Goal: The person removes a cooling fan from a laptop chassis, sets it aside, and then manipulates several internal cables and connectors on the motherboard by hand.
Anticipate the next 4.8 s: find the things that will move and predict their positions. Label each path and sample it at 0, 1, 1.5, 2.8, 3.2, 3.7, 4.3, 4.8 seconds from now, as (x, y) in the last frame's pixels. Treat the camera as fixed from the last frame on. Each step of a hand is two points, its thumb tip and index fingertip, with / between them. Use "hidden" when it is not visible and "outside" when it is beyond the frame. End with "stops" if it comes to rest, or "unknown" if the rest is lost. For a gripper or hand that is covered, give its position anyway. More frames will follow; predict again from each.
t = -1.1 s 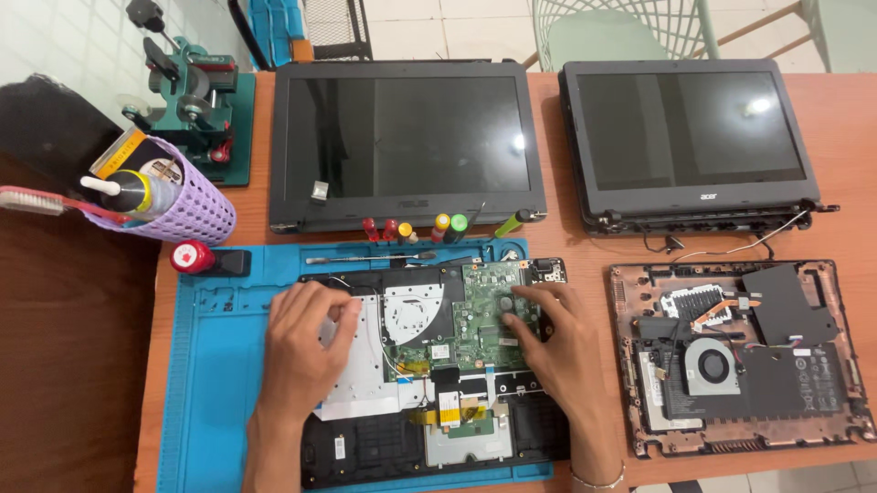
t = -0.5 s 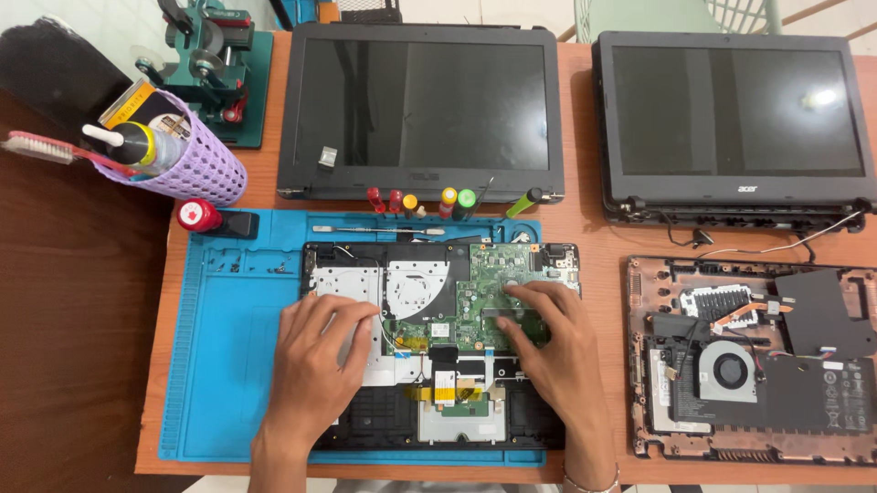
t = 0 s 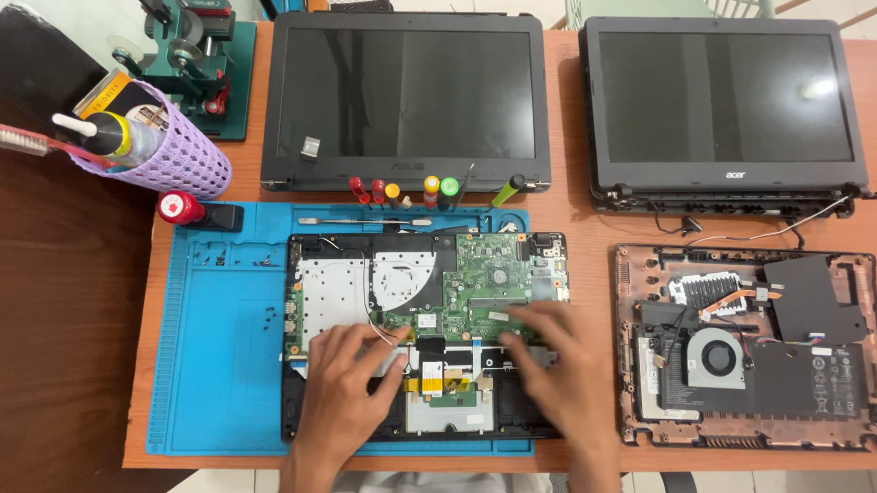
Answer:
left hand: (402, 361)/(404, 332) (418, 357)/(419, 344) (417, 350)/(410, 341) (419, 347)/(413, 334) (417, 346)/(413, 337) (419, 346)/(413, 335) (423, 347)/(419, 332) (421, 349)/(419, 342)
right hand: (505, 343)/(513, 315) (455, 352)/(451, 340) (452, 348)/(451, 335) (452, 350)/(451, 312) (454, 351)/(452, 311) (455, 351)/(452, 311) (446, 351)/(443, 329) (448, 349)/(447, 340)

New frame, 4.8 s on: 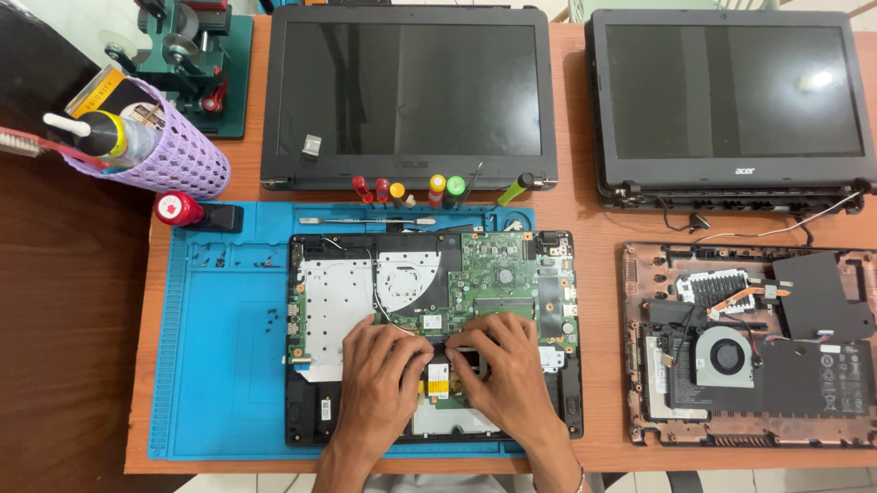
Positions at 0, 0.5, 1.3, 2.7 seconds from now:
black ribbon cable with white and yellow label: (437, 367) (439, 371) (439, 382) (484, 385)
left hand: (426, 356)/(424, 350) (425, 361)/(423, 355) (422, 386)/(418, 369) (480, 346)/(498, 323)
right hand: (454, 356)/(453, 347) (452, 362)/(454, 355) (457, 389)/(456, 378) (519, 355)/(521, 326)

